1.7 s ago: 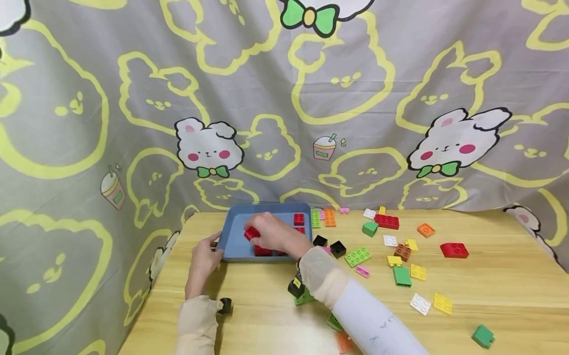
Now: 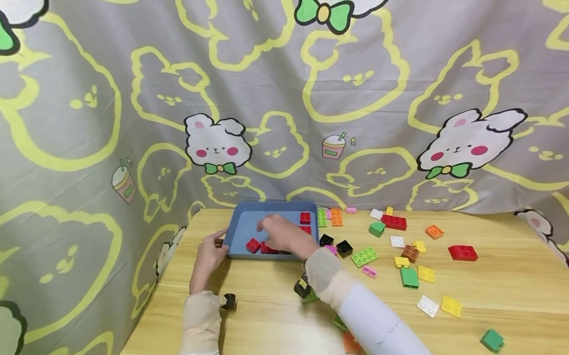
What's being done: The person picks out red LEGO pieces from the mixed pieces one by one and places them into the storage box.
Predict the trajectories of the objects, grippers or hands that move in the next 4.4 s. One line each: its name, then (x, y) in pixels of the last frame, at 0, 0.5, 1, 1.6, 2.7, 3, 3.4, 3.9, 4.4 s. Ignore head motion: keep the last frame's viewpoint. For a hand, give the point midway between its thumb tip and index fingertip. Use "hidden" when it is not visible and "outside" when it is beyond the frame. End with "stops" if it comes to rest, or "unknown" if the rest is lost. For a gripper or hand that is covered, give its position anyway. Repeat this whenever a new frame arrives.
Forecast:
curved red brick: (462, 253) (462, 253) (462, 253) (462, 253) (462, 249) (453, 239) (419, 229) (360, 237) (300, 225)
right hand: (262, 238) (313, 236) (407, 219) (462, 237) (457, 252) (446, 241) (413, 232) (354, 238) (298, 226)

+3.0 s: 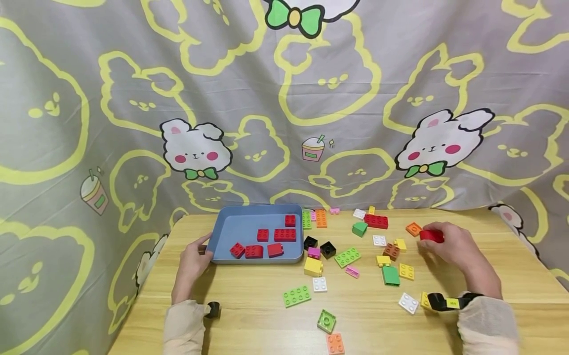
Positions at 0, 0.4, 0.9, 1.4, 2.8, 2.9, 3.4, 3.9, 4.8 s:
curved red brick: (431, 236) (398, 227) (341, 238) (283, 228) (241, 236) stops
right hand: (424, 238) (393, 231) (336, 239) (281, 230) (238, 236) (236, 233) (266, 218) (328, 209) (372, 224)

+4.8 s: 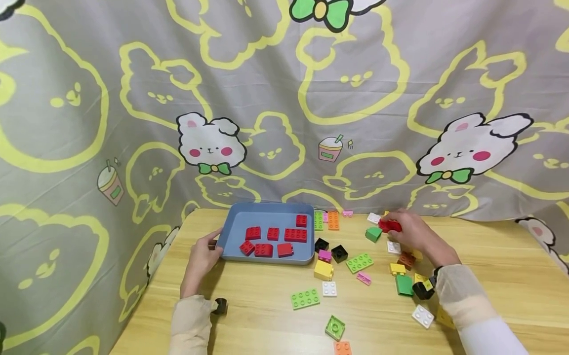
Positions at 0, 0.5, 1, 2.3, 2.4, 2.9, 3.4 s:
long red brick: (390, 226) (389, 226) (385, 222) (308, 214) (299, 215) (277, 213) (275, 218)
right hand: (388, 230) (388, 230) (383, 223) (304, 217) (297, 217) (276, 216) (275, 220)

